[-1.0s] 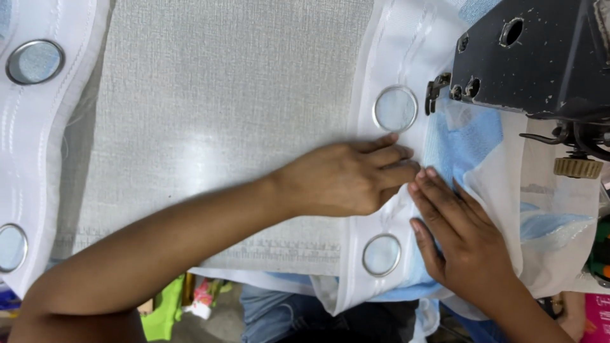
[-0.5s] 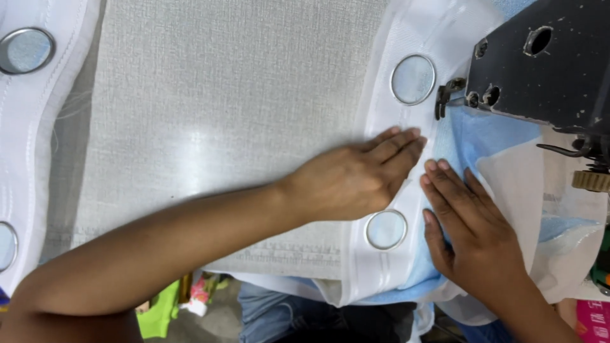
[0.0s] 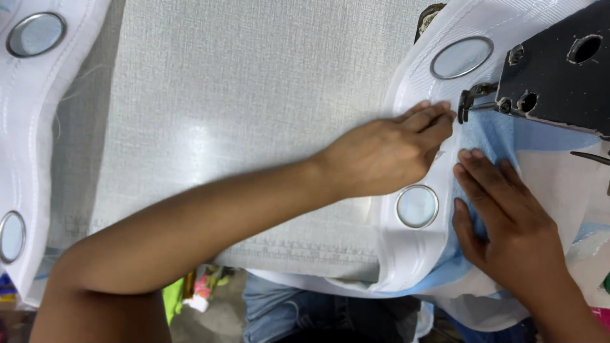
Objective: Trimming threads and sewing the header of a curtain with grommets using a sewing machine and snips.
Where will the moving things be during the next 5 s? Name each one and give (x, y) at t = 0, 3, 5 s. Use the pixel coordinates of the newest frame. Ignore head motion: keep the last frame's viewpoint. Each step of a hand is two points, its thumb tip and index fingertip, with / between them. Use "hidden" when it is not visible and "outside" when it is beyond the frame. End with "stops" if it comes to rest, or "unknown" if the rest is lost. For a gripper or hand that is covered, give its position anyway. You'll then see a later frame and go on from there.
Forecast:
white and blue grommet curtain: (472, 171) (484, 242) (468, 215)
left hand: (427, 136)/(432, 132) (345, 304)/(403, 256) (420, 145)/(420, 144)
right hand: (459, 199)/(457, 166) (566, 234)/outside outside/(598, 279)

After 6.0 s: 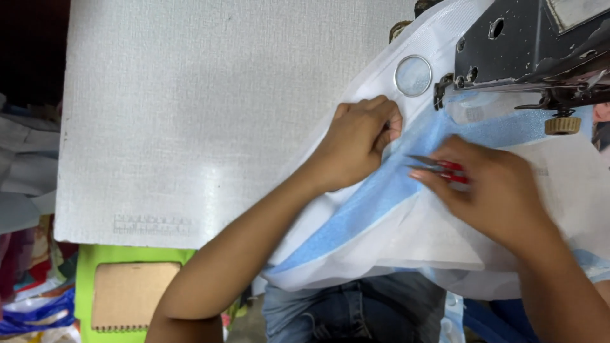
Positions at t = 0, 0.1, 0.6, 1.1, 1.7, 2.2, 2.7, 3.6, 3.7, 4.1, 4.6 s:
white and blue grommet curtain: (424, 191) (423, 187) (428, 194) (404, 220) (450, 242) (433, 275) (410, 277) (377, 284) (377, 283) (385, 285) (448, 293)
red thread snips: (442, 169) (548, 159) (509, 156) (449, 314) (411, 309) (533, 248) (428, 238) (439, 289) (439, 289) (435, 293) (527, 183)
left hand: (384, 136)/(395, 137) (375, 129)/(395, 125) (430, 98)/(439, 56) (429, 132)/(454, 64) (420, 192)/(460, 183) (426, 286)/(440, 264) (386, 322)/(403, 317) (368, 292)/(377, 302) (368, 293)/(377, 301) (366, 297)/(374, 301) (441, 308)/(427, 309)
right hand: (415, 173)/(438, 165) (481, 169)/(524, 133) (532, 147)/(543, 161) (446, 314)/(441, 324) (403, 325)/(384, 302) (524, 257)/(506, 236) (432, 239)/(444, 249) (416, 301)/(418, 287) (414, 303)/(417, 287) (414, 300)/(424, 288) (511, 169)/(535, 158)

